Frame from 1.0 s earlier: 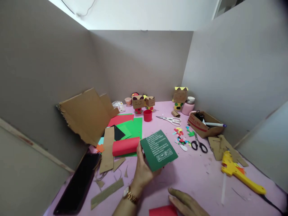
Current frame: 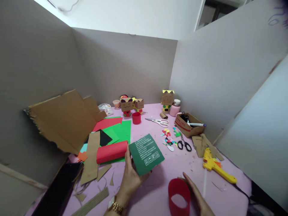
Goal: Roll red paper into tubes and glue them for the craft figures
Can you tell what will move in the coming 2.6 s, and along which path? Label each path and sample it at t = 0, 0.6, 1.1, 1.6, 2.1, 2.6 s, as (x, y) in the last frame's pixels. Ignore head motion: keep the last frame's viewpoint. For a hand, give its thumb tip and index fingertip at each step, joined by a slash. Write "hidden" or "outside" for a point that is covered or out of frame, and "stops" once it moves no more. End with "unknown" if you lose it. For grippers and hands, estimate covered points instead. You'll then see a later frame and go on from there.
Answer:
short wide red paper tube: (179, 196) (179, 191) (162, 189) (171, 190) (179, 199) (179, 195)
right hand: outside/(182, 175) (189, 180)/(174, 185) (188, 197)/(187, 178) (172, 203)/(171, 172) outside/(188, 175) (180, 203)/(183, 209)

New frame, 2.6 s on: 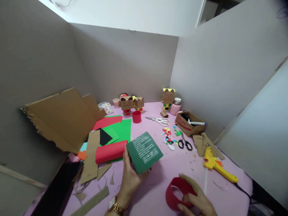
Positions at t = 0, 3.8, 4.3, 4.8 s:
green-topped cardboard box with a drawn face: (144, 154) (150, 162) (153, 160) (152, 156)
short wide red paper tube: (180, 194) (165, 155) (176, 153) (167, 142)
left hand: (148, 166)/(124, 146) (146, 170)/(139, 148) (148, 168)/(139, 146) (140, 170)/(134, 145)
right hand: (180, 202)/(184, 208) (173, 156)/(166, 140) (185, 147)/(184, 143) (179, 134)/(174, 134)

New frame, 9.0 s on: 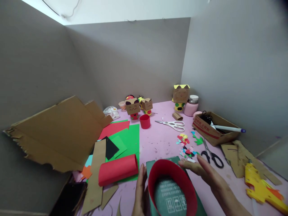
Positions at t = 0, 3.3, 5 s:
green-topped cardboard box with a drawn face: (172, 192) (176, 187) hidden
short wide red paper tube: (172, 188) (208, 160) (182, 181)
right hand: (204, 183)/(189, 157) (217, 169)/(227, 132) (196, 175)/(183, 153)

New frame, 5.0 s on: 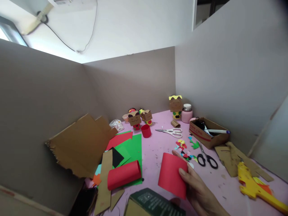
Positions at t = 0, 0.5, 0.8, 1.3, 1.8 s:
green-topped cardboard box with a drawn face: hidden hidden (179, 195) (162, 185) (181, 207)
short wide red paper tube: (173, 175) (200, 159) (187, 167) (182, 147) (174, 179)
right hand: (180, 166)/(176, 153) (204, 157)/(207, 138) (195, 165)/(192, 135) (194, 144)/(184, 115) (192, 194)/(165, 126)

